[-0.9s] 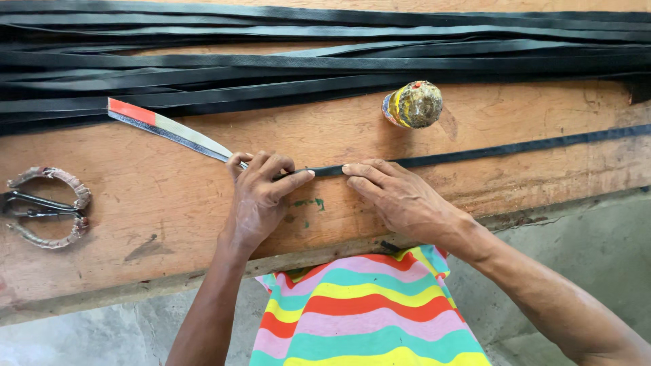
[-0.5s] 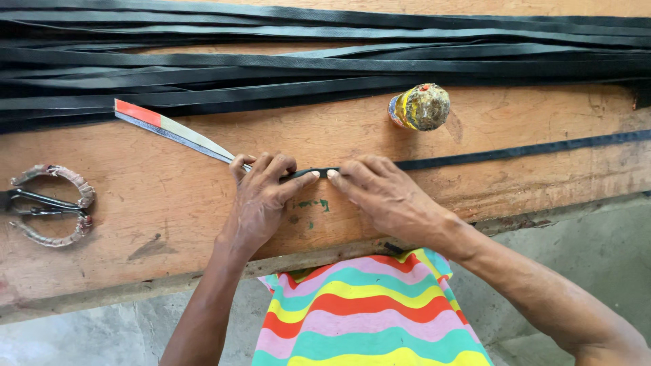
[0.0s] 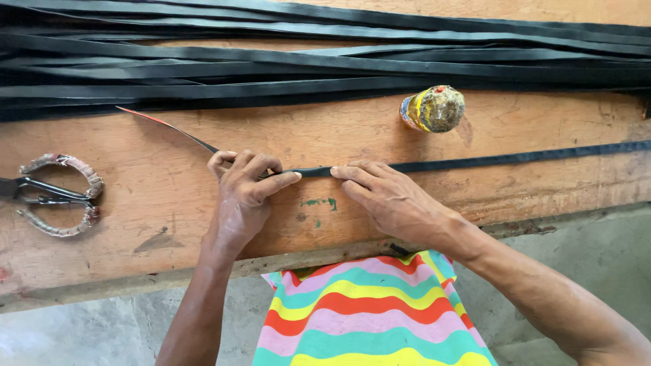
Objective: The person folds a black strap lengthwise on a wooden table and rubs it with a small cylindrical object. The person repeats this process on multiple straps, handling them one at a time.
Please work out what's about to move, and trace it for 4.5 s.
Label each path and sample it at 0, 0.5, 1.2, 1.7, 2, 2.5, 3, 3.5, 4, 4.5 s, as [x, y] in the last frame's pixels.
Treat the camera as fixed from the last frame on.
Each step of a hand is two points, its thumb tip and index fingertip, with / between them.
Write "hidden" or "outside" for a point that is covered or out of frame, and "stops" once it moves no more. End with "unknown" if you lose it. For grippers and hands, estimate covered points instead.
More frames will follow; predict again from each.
long black folded strap: [409, 167] [405, 168] [398, 167] [422, 168] [461, 158] [465, 160] [464, 160] [459, 158] [456, 158] [450, 158]
left hand: [268, 187]/[295, 178] [269, 193]/[295, 181] [249, 190]/[270, 180] [291, 186]/[310, 176] [351, 185]/[377, 169] [329, 184]/[360, 174] [329, 185]/[359, 172] [302, 184]/[332, 171] [300, 188]/[328, 171] [283, 185]/[304, 174]
right hand: [369, 205]/[341, 181] [353, 205]/[330, 181] [337, 205]/[318, 191] [363, 197]/[337, 164] [413, 191]/[397, 167] [414, 189]/[401, 169] [394, 203]/[375, 173] [393, 201]/[376, 184] [386, 201]/[354, 170] [365, 204]/[347, 181]

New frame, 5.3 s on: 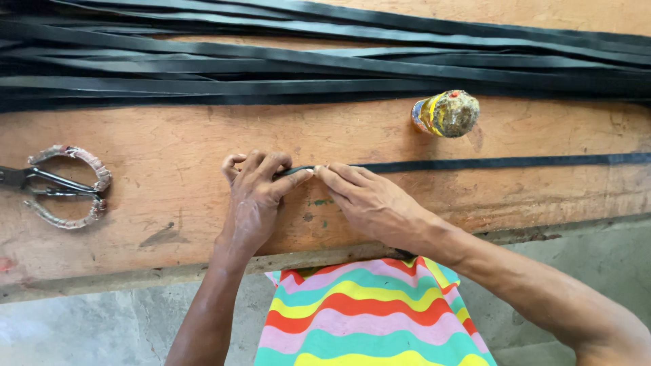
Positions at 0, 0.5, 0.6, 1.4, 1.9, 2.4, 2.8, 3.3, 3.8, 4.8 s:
long black folded strap: [458, 164] [454, 165] [452, 165] [484, 166] [491, 165] [488, 166] [486, 166] [491, 167] [490, 169] [496, 162]
left hand: [285, 187]/[309, 173] [262, 188]/[286, 177] [262, 189]/[285, 178] [326, 187]/[352, 171] [311, 185]/[340, 176] [308, 189]/[337, 175] [300, 188]/[326, 177] [319, 178]/[325, 170] [323, 167]/[317, 162] [344, 171]/[335, 178]
right hand: [346, 204]/[324, 176] [351, 203]/[333, 188] [351, 204]/[333, 188] [376, 203]/[362, 181] [386, 201]/[369, 186] [372, 206]/[352, 179] [370, 208]/[349, 183] [361, 206]/[338, 169] [360, 208]/[338, 170] [384, 214]/[348, 185]

